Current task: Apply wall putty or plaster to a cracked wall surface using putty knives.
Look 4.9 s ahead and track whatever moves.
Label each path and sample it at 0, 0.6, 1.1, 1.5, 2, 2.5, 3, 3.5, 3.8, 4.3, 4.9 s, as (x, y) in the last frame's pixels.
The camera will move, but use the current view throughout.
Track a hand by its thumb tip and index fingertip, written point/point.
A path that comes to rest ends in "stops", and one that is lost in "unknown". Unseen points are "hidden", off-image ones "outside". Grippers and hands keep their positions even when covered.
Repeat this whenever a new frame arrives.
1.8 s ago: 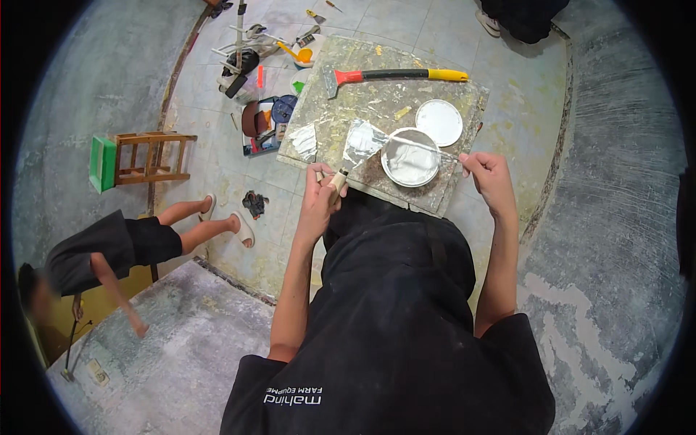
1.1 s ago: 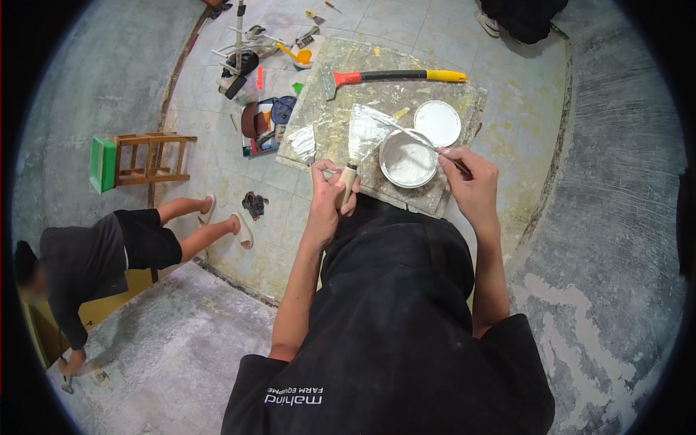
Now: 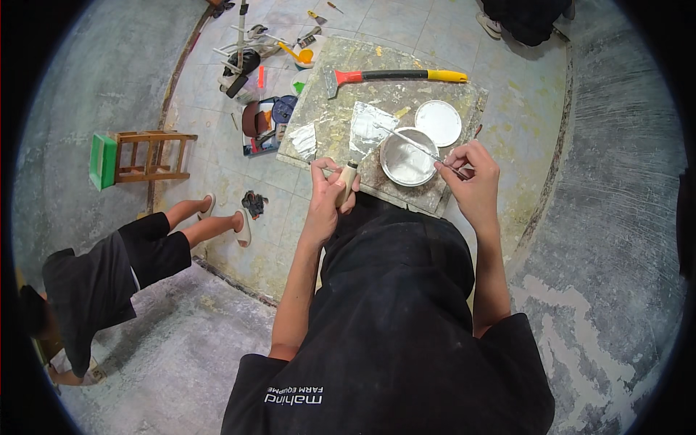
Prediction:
wide putty knife with wooden handle: (359, 150) (357, 149) (358, 150) (356, 151) (345, 152) (345, 154) (370, 160) stops
thin putty-coated stirring stick: (420, 149) (423, 152) (420, 150) (420, 151) (440, 164) (420, 164) (432, 143) (418, 138) (418, 137) (420, 136) (425, 145)
right hand: (442, 164)/(450, 161) (443, 167)/(449, 162) (440, 168)/(442, 164) (440, 165)/(448, 164) (455, 170)/(463, 173) (433, 164)/(440, 168) (456, 156)/(458, 157) (443, 155)/(446, 155) (444, 157)/(446, 156) (450, 156)/(451, 148) (457, 163)/(456, 159)

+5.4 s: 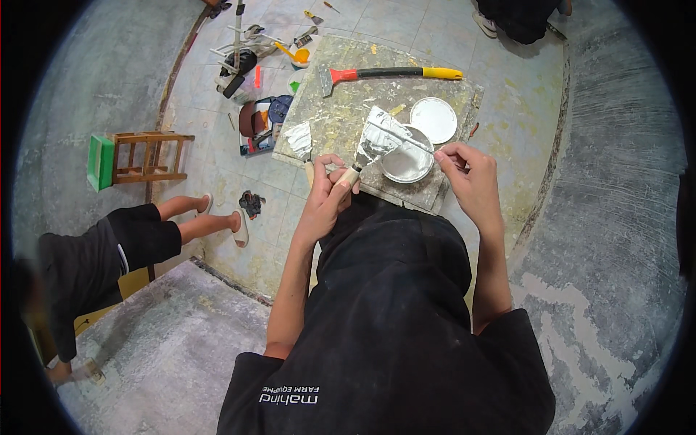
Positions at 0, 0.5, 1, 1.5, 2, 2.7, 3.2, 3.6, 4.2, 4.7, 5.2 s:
wide putty knife with wooden handle: (364, 156) (360, 151) (355, 145) (358, 145) (349, 148) (317, 145) (319, 144) (321, 144) (330, 147) (337, 146) (338, 149)
thin putty-coated stirring stick: (413, 144) (410, 146) (398, 153) (397, 151) (420, 146) (392, 131) (368, 120) stops
round white tub lid: (433, 120) (433, 120) (433, 120) (433, 120) (433, 120) (433, 120) (433, 120) (437, 120) (414, 148) (403, 152) (402, 149)
right hand: (439, 154)/(442, 156) (439, 160)/(441, 159) (425, 165)/(427, 159) (425, 167)/(425, 181) (451, 146)/(453, 173) (418, 104)/(420, 113) (409, 104)/(407, 86) (416, 128)/(437, 96) (414, 174)/(450, 132) (405, 182)/(416, 135) (401, 181)/(390, 135)

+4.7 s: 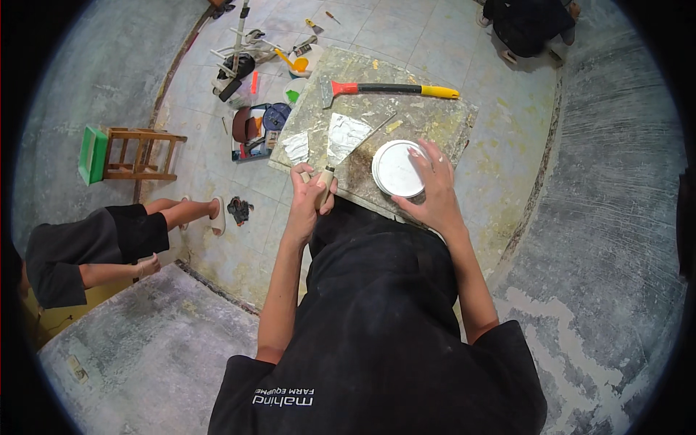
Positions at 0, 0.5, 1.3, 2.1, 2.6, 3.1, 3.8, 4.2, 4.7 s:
wide putty knife with wooden handle: (336, 158) (337, 160) (355, 140) (395, 120) (415, 113) (417, 112) (422, 118) (421, 126) (422, 139)
putty knife with wooden handle: (301, 162) (301, 162) (301, 162) (305, 159) (330, 153) (333, 151) (338, 152) (345, 151) (371, 152)
left hand: (323, 180)/(315, 169) (324, 182)/(316, 172) (364, 183)/(357, 165) (311, 179)/(310, 188) (314, 183)/(315, 201) (318, 179)/(318, 199) (323, 183)/(323, 199) (333, 182)/(332, 200) (359, 186)/(364, 201)
right hand: (399, 196)/(413, 151) (396, 195)/(388, 150) (368, 168)/(364, 164) (407, 149)/(407, 145) (427, 152)/(431, 137) (434, 152)/(436, 137) (437, 155)/(437, 133) (433, 166)/(441, 139) (425, 177)/(441, 152)

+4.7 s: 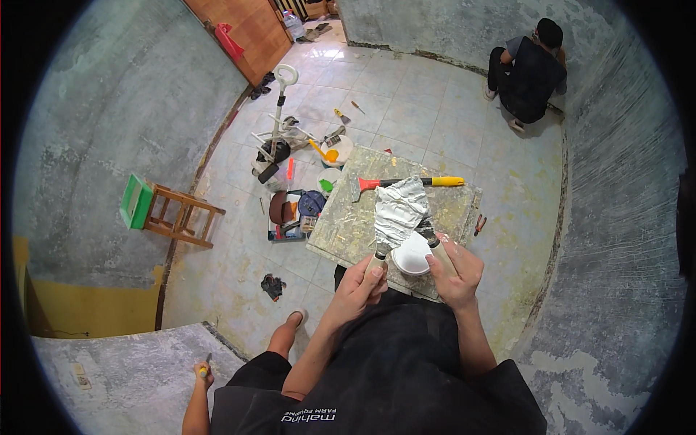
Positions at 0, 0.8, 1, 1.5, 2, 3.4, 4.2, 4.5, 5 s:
wide putty knife with wooden handle: (424, 227) (431, 245) (432, 242) (445, 217) (423, 242) (450, 227) (445, 225) (448, 231) (447, 233)
putty knife with wooden handle: (387, 240) (389, 241) (347, 223) (393, 250) (381, 238) (362, 246) (370, 245) (373, 244) (366, 242)
left hand: (378, 265)/(383, 277) (381, 268)/(391, 276) (346, 253)/(362, 260) (382, 275)/(382, 286) (380, 268)/(388, 274) (357, 269)/(351, 273) (358, 271)/(360, 280) (361, 269)/(359, 279) (362, 265)/(361, 269)
right hand: (428, 256)/(438, 236) (433, 269)/(446, 252) (438, 267)/(450, 249) (445, 251)/(457, 234) (429, 264)/(440, 247) (466, 255)/(468, 240) (459, 248)/(459, 238) (467, 257)/(469, 237) (472, 264)/(475, 243)

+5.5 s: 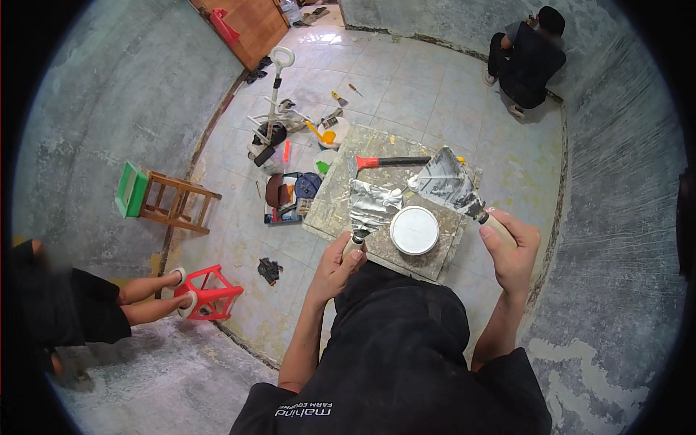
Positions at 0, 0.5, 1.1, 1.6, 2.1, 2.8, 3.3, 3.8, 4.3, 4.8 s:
wide putty knife with wooden handle: (465, 201) (457, 207) (437, 178) (443, 239) outside outside outside outside (591, 429) (585, 419)
putty knife with wooden handle: (364, 224) (370, 224) (364, 206) (395, 207) (433, 358) (446, 407) (507, 407) (590, 386) (605, 384) (604, 377)
left hand: (359, 248)/(362, 247) (362, 250)/(364, 253) (357, 235)/(365, 244) (386, 235)/(388, 235) (412, 363)/(404, 362) (433, 410)/(428, 409) (495, 410)/(491, 412) (582, 389)/(576, 392) (598, 386)/(593, 390) (600, 376)/(594, 380)
right hand: (481, 231)/(485, 215) (472, 230)/(471, 222) (458, 214)/(446, 206) (447, 273)/(438, 267) outside outside outside outside outside/(581, 434) (577, 432)/(578, 423)

